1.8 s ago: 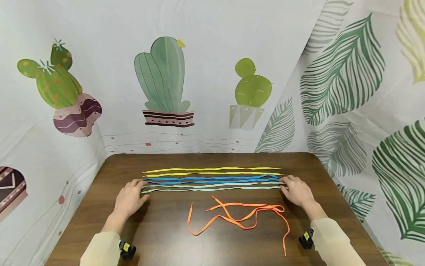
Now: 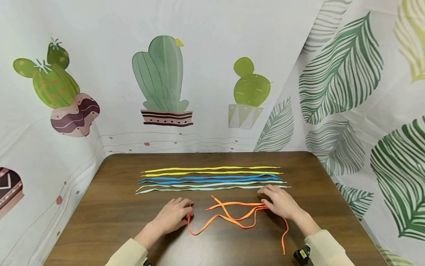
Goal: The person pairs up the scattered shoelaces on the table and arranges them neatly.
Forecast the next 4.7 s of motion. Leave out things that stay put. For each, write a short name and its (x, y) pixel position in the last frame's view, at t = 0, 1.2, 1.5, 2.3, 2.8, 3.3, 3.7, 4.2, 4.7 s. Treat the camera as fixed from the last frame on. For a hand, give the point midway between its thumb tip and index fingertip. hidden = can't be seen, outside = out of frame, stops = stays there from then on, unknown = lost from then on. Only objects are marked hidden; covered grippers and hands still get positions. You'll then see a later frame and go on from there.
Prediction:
orange shoelace: (239, 225) (238, 224) (236, 224) (230, 219) (226, 207) (219, 205) (217, 203) (215, 200) (214, 193)
left hand: (190, 220) (178, 212) (173, 211) (163, 209) (155, 209) (144, 207) (140, 204) (137, 201) (137, 195)
right hand: (262, 197) (281, 211) (283, 217) (290, 215) (291, 212) (291, 208) (294, 205) (294, 196) (291, 190)

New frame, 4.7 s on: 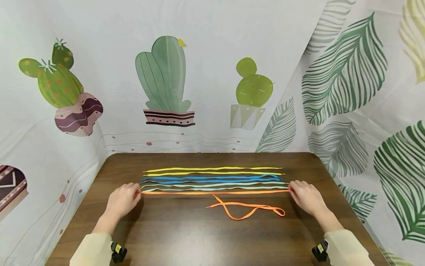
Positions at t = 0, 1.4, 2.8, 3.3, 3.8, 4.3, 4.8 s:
left hand: (139, 194) (141, 197) (199, 200) (211, 205) (212, 206) (210, 203) (208, 201)
right hand: (293, 191) (293, 192) (261, 200) (253, 212) (253, 214) (256, 212) (259, 208)

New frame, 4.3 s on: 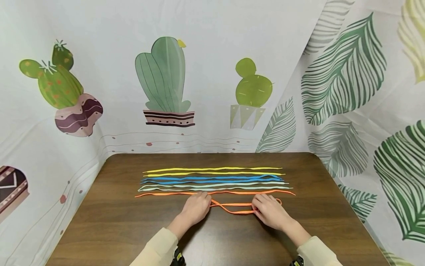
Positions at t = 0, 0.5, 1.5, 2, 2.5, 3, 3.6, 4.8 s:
orange shoelace: (248, 211) (246, 208) (236, 199) (229, 204) (227, 204) (224, 204) (221, 201) (213, 200)
left hand: (210, 203) (208, 201) (173, 205) (158, 207) (156, 206) (154, 206) (148, 202) (135, 203)
right hand: (256, 212) (259, 208) (267, 207) (270, 209) (266, 206) (269, 204) (272, 200) (285, 199)

